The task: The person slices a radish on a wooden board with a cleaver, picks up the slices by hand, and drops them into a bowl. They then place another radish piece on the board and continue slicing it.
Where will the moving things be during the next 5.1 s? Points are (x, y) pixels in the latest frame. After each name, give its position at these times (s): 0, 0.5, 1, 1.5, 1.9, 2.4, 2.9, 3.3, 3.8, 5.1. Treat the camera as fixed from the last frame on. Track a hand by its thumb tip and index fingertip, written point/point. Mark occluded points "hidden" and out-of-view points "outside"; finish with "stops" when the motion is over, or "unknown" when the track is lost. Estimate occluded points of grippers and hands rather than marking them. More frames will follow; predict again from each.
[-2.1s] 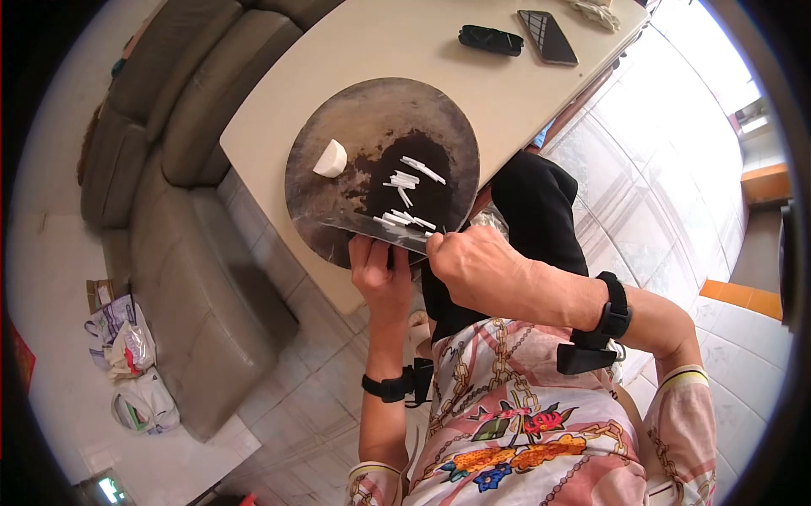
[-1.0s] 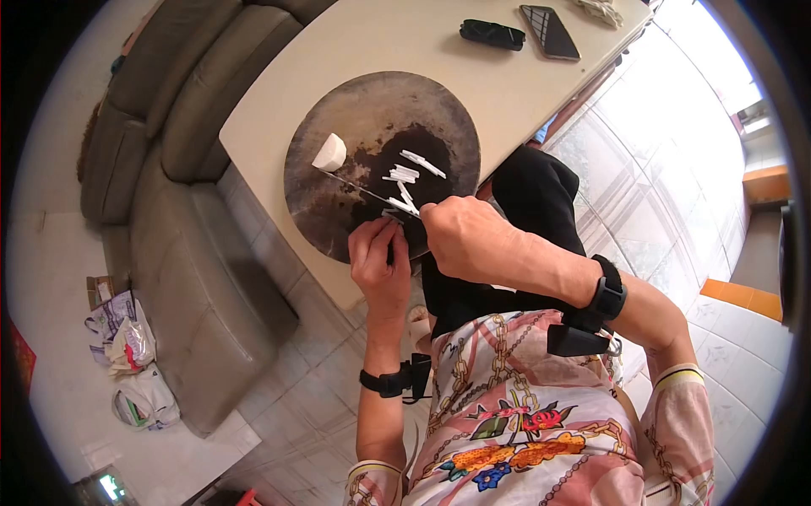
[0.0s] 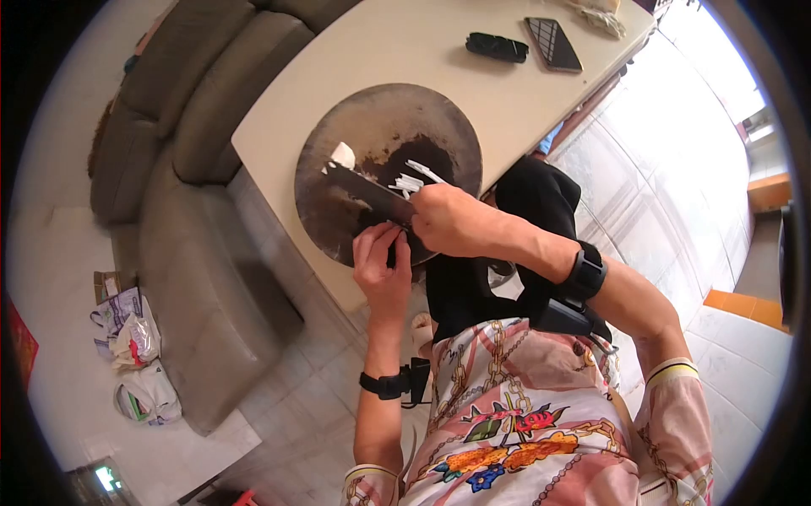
steel cleaver with black handle: (374, 196) (392, 161) (408, 141) (442, 181) (475, 167) (437, 225) (450, 224) (451, 210) (454, 207) (529, 264)
bunch of white radish strips: (412, 181) (412, 181) (412, 181) (412, 181) (412, 181) (404, 224) (442, 217) (453, 190) (459, 189) hidden
left hand: (399, 238)/(396, 228) (346, 199)/(368, 176) (368, 194)/(382, 172) (357, 196)/(378, 176) (356, 244)/(355, 228) (374, 219)/(371, 203) (380, 210)/(371, 196) (416, 228)/(398, 214) (416, 219)/(407, 213) (509, 250)/(490, 233)
right hand: (419, 225)/(432, 228) (436, 196)/(446, 220) (439, 183)/(444, 205) (481, 217)/(488, 240) (512, 194)/(521, 216) (472, 253)/(483, 272) (486, 251)/(485, 264) (480, 241)/(480, 256) (482, 239)/(483, 254) (547, 288)/(553, 302)

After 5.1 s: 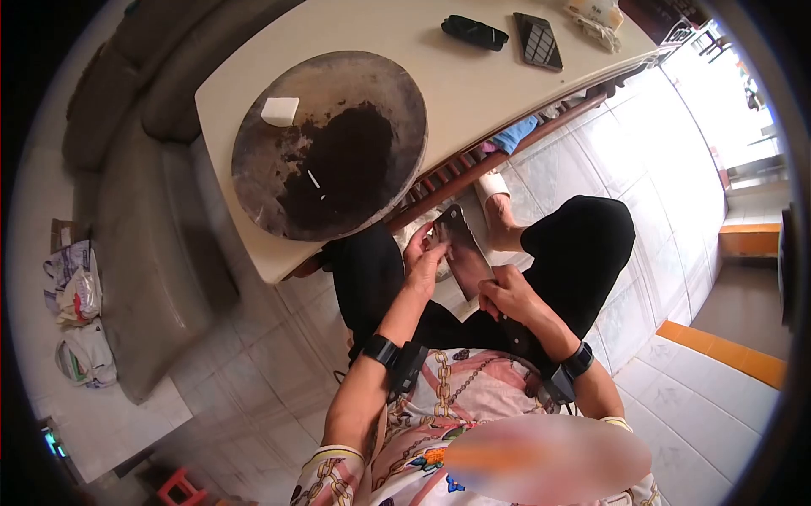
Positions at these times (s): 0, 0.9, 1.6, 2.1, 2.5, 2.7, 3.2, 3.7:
steel cleaver with black handle: (466, 257) (474, 247) (503, 230) (514, 213) (511, 212) (512, 211) (513, 210) (522, 213)
left hand: (450, 242)/(432, 222) (417, 242)/(403, 230) (422, 240)/(421, 231) (443, 262)/(440, 251) (442, 245)/(434, 227) (450, 235)/(435, 205) (444, 242)/(441, 223) (443, 230)/(441, 200)
right hand: (483, 286)/(488, 302) (485, 272)/(487, 292) (505, 258)/(502, 275) (515, 240)/(511, 256) (513, 239)/(508, 250) (514, 238)/(510, 249) (516, 238)/(512, 249) (521, 238)/(517, 251)

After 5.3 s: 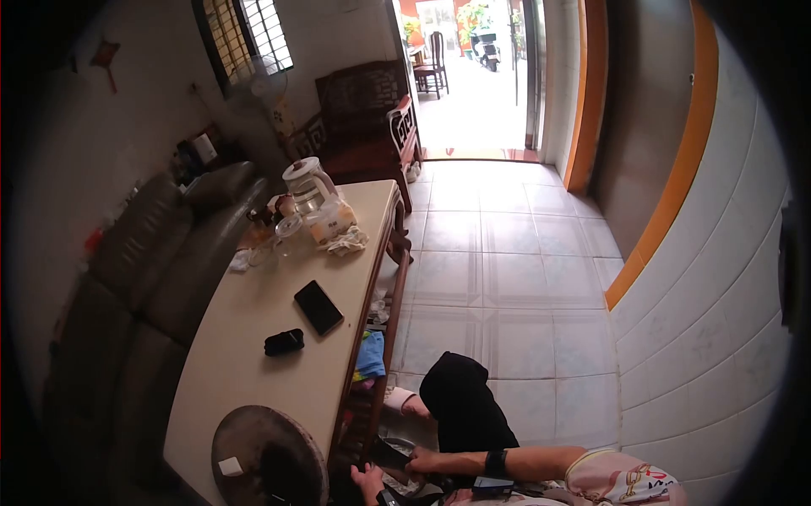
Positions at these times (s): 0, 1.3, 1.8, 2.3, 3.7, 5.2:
steel cleaver with black handle: (392, 455) hidden hidden (374, 477) (365, 467) (353, 446)

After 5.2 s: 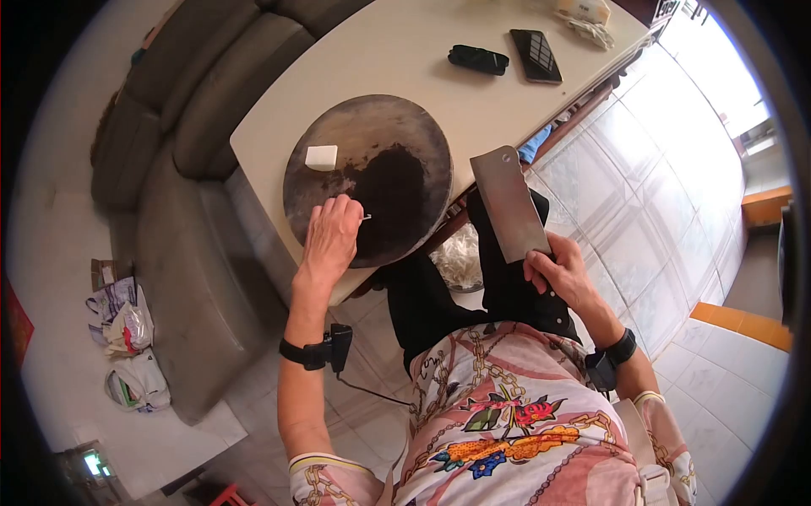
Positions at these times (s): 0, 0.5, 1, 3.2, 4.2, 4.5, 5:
steel cleaver with black handle: (511, 210) (524, 222) (530, 222) hidden (520, 220) stops
white radish chunk: (321, 157) (321, 157) (321, 157) (375, 209) (377, 218) stops
single thin radish strip: (365, 218) (451, 264) (453, 250) hidden hidden hidden hidden
left hand: (356, 220)/(357, 215) (443, 267)/(441, 264) (446, 250)/(445, 245) (384, 228)/(372, 201) (383, 230)/(367, 199) (386, 229)/(374, 210) (387, 227)/(362, 208)

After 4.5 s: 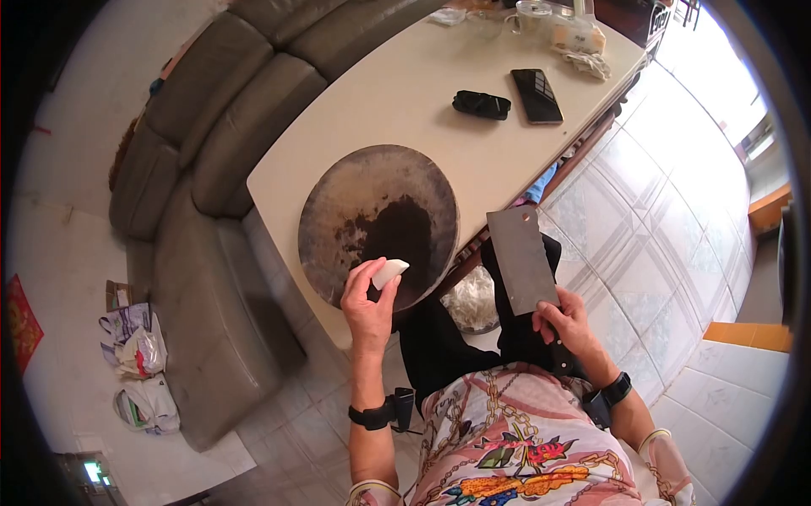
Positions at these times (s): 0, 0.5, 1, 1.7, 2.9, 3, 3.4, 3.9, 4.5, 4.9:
steel cleaver with black handle: (523, 263) (521, 264) (521, 264) hidden (439, 285) (438, 286) (435, 290) (425, 274) (428, 265) (425, 276)
white radish chunk: (389, 271) (389, 273) (388, 276) (393, 273) (408, 267) (407, 267) (410, 267) (410, 265) (409, 278) (406, 269)
left hand: (395, 278)/(384, 261) (396, 277)/(372, 258) (401, 279)/(381, 264) (405, 290)/(396, 277) (403, 277)/(399, 270) stops

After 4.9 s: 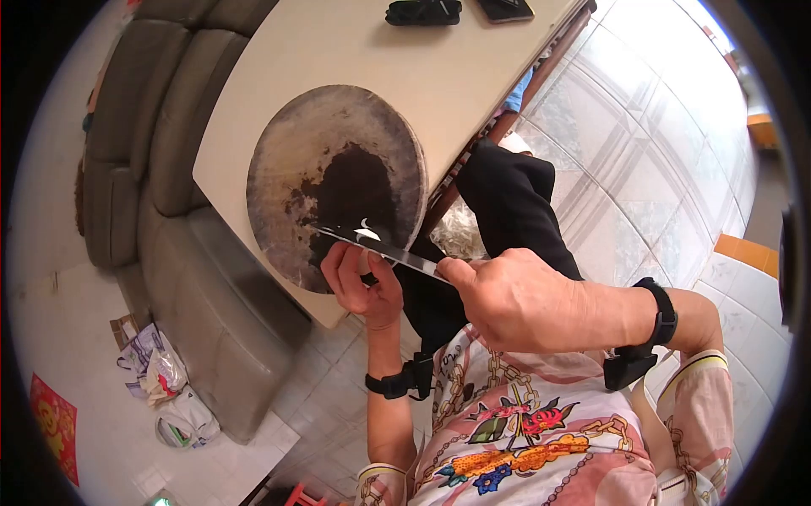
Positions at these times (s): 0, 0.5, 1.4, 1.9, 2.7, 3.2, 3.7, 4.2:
steel cleaver with black handle: (387, 252) (394, 258) (359, 218) (367, 255) (331, 233) (344, 227) (353, 249) (326, 236)
right hand: (479, 305)/(458, 271) (488, 314)/(456, 264) (434, 261)/(425, 242) (456, 300)/(437, 270) (394, 272)/(395, 254) (425, 265)/(414, 243) (435, 293)/(423, 270) (393, 277)/(393, 256)

